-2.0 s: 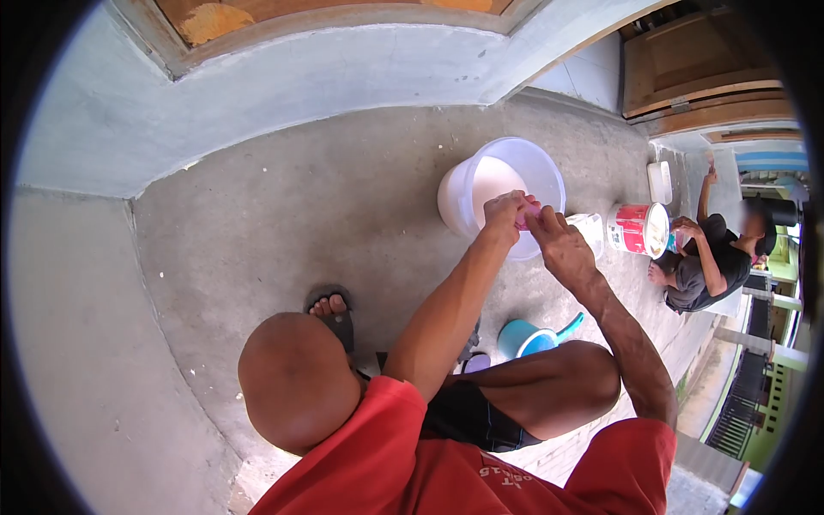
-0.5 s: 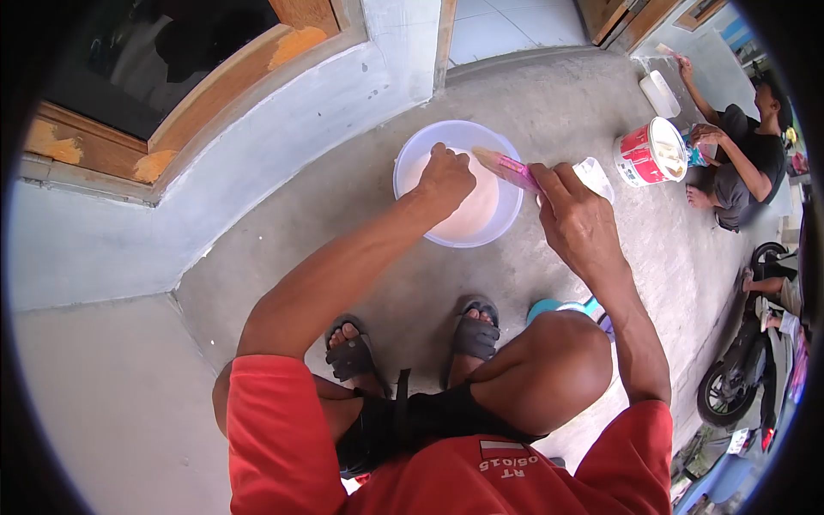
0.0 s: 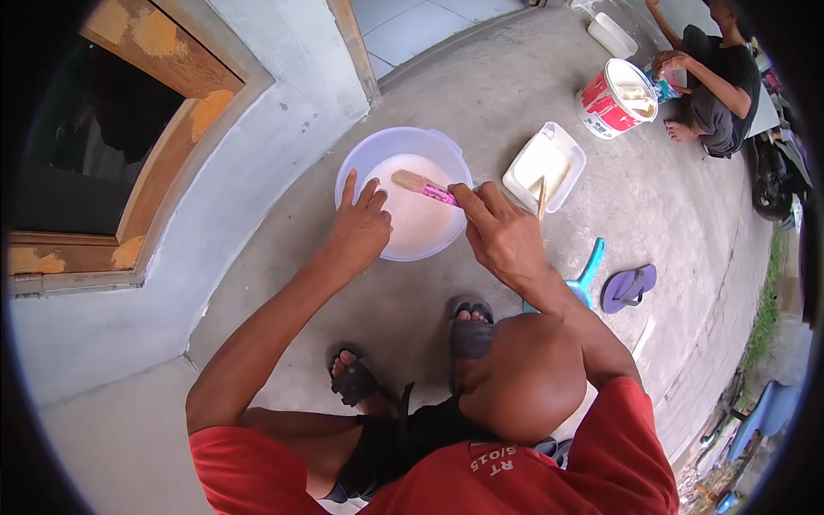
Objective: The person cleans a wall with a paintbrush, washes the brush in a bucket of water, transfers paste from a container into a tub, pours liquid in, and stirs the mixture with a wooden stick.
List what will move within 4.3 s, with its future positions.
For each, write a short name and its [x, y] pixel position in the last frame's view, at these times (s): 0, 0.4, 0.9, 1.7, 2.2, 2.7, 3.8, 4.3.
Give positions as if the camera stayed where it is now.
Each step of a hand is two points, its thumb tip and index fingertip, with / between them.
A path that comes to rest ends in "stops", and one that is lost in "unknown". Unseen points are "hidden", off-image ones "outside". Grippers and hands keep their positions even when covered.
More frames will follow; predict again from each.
pink-handled paintbrush: [431, 189] [443, 213] [560, 196] [566, 194] [548, 208] [444, 105] [509, 92] [521, 97]
round translucent plastic bucket: [404, 196] [404, 196] [404, 196] [404, 196] [405, 195] [404, 194] [447, 166] [451, 163]
rectangular clear plastic tub: [545, 169] [545, 169] [545, 169] [518, 195] [503, 207] [507, 213] stops
wooden stirring stick: [542, 198] [542, 198] [533, 217] [524, 235] [510, 246] stops
left hand: [383, 231]/[376, 225] [377, 232]/[375, 216] [372, 231]/[371, 219] [349, 224]/[322, 190] [354, 216]/[340, 213] [359, 216]/[349, 217] [426, 180]/[408, 176] [446, 182]/[422, 176]
right hand: [474, 225]/[456, 192] [480, 242]/[468, 215] [536, 204]/[534, 213] [545, 212]/[551, 212] [515, 215]/[523, 223] [432, 145]/[456, 138] [486, 119]/[509, 123] [495, 119]/[510, 125]

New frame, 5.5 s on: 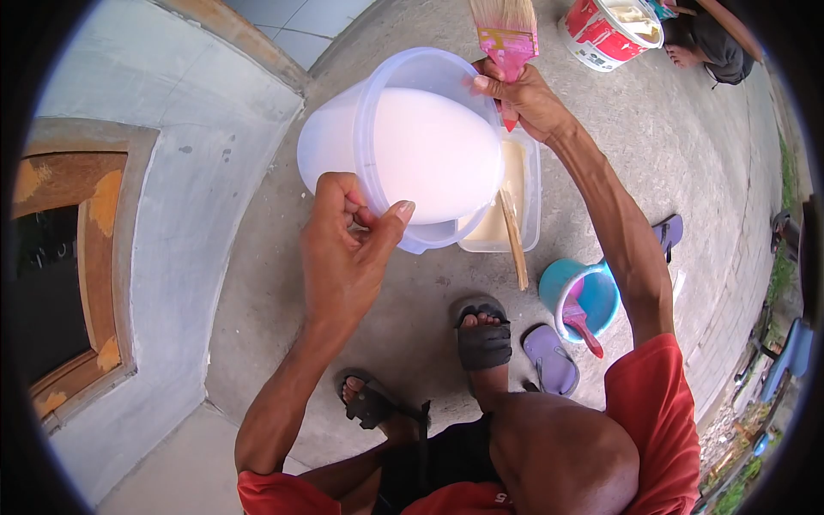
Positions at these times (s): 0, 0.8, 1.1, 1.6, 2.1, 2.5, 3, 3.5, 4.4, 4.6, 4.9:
pink-handled paintbrush: [509, 49] [509, 51] [509, 51] [509, 49] [460, 18] [446, 1] [479, 13] [511, 45] [520, 48] [497, 28] outside
round translucent plastic bucket: [407, 151] [405, 150] [406, 150] [405, 149] [387, 138] [372, 109] [389, 120] [408, 143] [413, 143] [403, 138] [385, 96]
left hand: [406, 209]/[370, 202] [403, 207]/[367, 203] [404, 206]/[368, 203] [400, 205]/[364, 204] [318, 169]/[304, 175] [286, 142]/[283, 147] [330, 150]/[309, 151] [380, 191]/[349, 184] [381, 188]/[353, 183] [340, 170]/[323, 171] [282, 112]/[278, 116]
right hand: [472, 81]/[494, 84] [473, 82]/[495, 83] [473, 82]/[496, 84] [472, 82]/[495, 84] [431, 59]/[458, 59] [411, 28]/[422, 23] [443, 50]/[465, 46] [473, 79]/[494, 77] [482, 80]/[502, 80] [461, 68]/[485, 66] [462, 15]/[472, 12]

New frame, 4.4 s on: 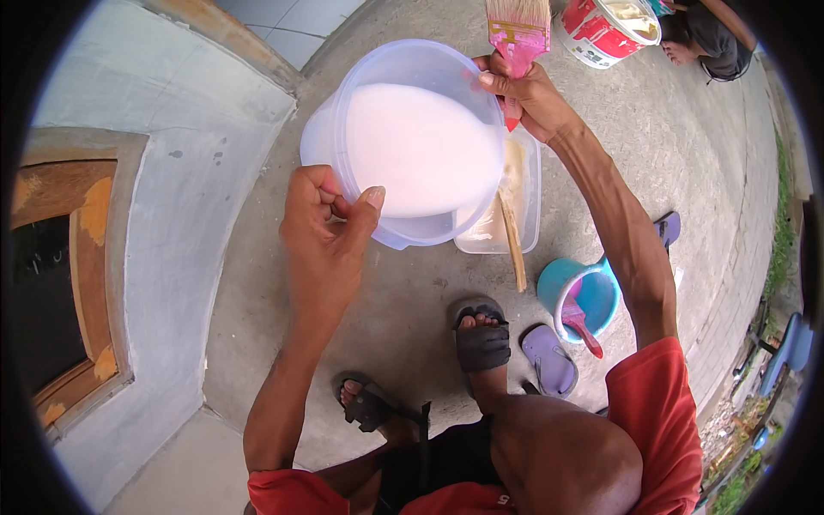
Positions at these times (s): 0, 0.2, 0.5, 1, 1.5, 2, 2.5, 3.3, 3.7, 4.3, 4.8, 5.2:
pink-handled paintbrush: [519, 45] [495, 25] outside [680, 45] [733, 104] [710, 120] [600, 151] [418, 233] [307, 311] [308, 376] [306, 335] [309, 309]
round translucent plastic bucket: [408, 143] [397, 139] [379, 96] [546, 47] [663, 146] [650, 152] [642, 154] stops
rectangular clear plastic tub: [502, 196] [502, 196] [502, 196] [502, 196] [502, 196] [502, 196] [495, 189] [379, 245] stops
wooden stirring stick: [512, 241] [512, 241] [512, 241] [512, 241] [512, 241] [512, 241] [512, 243] [389, 306] [339, 315] [368, 317] [388, 313] [389, 277]
left hand: [377, 192]/[347, 188] [334, 174]/[317, 175] [273, 114]/[269, 118] [518, 13]/[481, 19] [656, 151]/[641, 149] [619, 146]/[617, 133] [457, 208]/[448, 182] [331, 273]/[328, 247] [329, 348]/[343, 330] [312, 406]/[330, 405] [334, 363]/[324, 359] [332, 331]/[320, 325]
right hand: [480, 79]/[500, 78] [458, 66]/[482, 64] [460, 12]/[470, 8] outside [708, 116]/[709, 119] [692, 134]/[701, 144] [599, 192]/[606, 180] [443, 280]/[438, 253] [347, 355]/[344, 325] [386, 347]/[373, 338] [407, 317]/[393, 310] [414, 293]/[398, 286]

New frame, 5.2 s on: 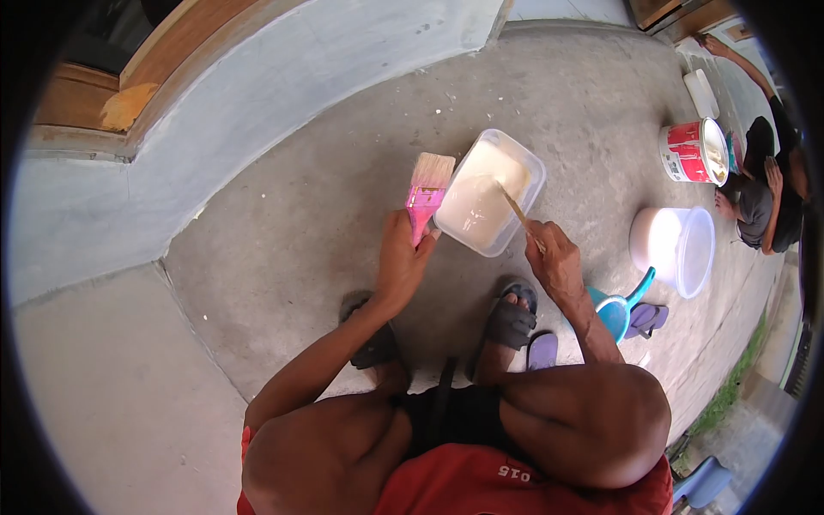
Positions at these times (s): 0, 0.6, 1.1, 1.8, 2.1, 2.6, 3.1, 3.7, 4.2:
pink-handled paintbrush: [425, 200] [420, 184] [415, 194] [390, 207] [391, 206] [385, 208] [382, 210] [381, 221] [390, 230]
rectangular clear plastic tub: [489, 193] [490, 195] [484, 201] [465, 227] [466, 227] [462, 228] [457, 229] stops
wooden stirring stick: [519, 214] [511, 206] [521, 221] [502, 250] [492, 232] [490, 246] [461, 263] [485, 249] [455, 265]
left hand: [434, 233]/[424, 220] [440, 219]/[429, 210] [437, 232]/[429, 205] [410, 253]/[404, 230] [411, 253]/[406, 232] [405, 254]/[399, 227] [399, 252]/[391, 223] [388, 255]/[382, 242] [389, 261]/[383, 243]
right hand: [531, 237]/[530, 223] [523, 226]/[526, 215] [525, 235]/[528, 224] [508, 257]/[509, 247] [498, 250]/[498, 238] [499, 267]/[497, 255] [479, 281]/[478, 272] [491, 267]/[490, 257] [475, 282]/[472, 271]

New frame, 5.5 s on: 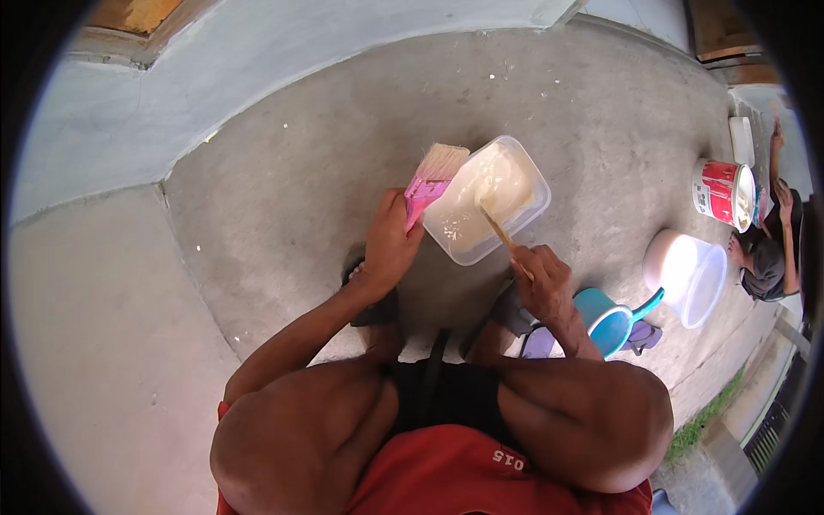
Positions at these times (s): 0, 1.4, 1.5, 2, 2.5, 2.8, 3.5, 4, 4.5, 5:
wooden stirring stick: [505, 238] [512, 235] [487, 241] [523, 215] [490, 240] [499, 241] [499, 240] [527, 208] [488, 243] [517, 230]
right hand: [513, 256]/[514, 244] [518, 254]/[521, 244] [504, 257]/[507, 247] [524, 238]/[528, 227] [508, 255]/[510, 245] [512, 253]/[515, 242] [512, 255]/[516, 245] [528, 229]/[534, 217] [497, 262]/[496, 247] [525, 240]/[527, 230]

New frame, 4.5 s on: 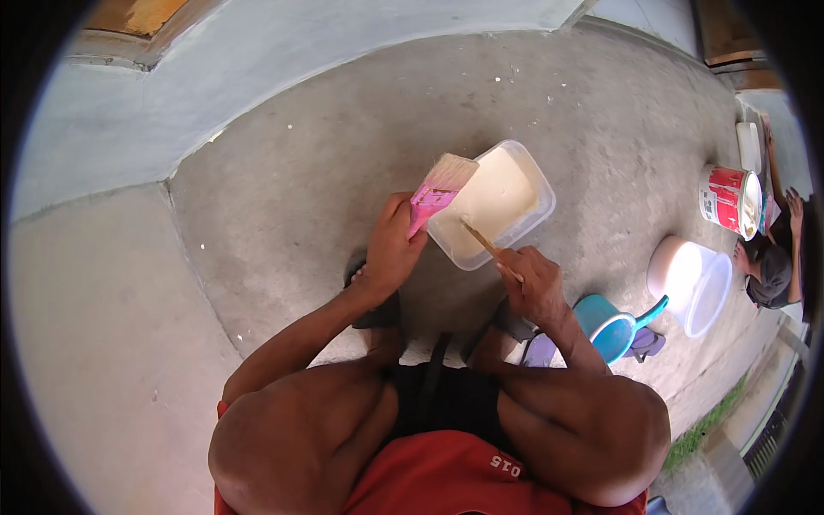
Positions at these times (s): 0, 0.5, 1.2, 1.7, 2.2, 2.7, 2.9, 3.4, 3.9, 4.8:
pink-handled paintbrush: [435, 196] [435, 195] [431, 181] [430, 178] [426, 175] [423, 176] [423, 173] [429, 178] [421, 176] [422, 175]
wooden stirring stick: [491, 248] [520, 236] [544, 217] [504, 242] [514, 248] [509, 222] [526, 242] [505, 234] [521, 227] [497, 260]
right hand: [499, 269]/[499, 253] [528, 247]/[530, 237] [549, 230]/[550, 218] [513, 247]/[515, 238] [527, 251]/[528, 241] [519, 235]/[521, 225] [530, 244]/[532, 234] [518, 245]/[518, 235] [521, 242]/[524, 232] [511, 260]/[513, 251]

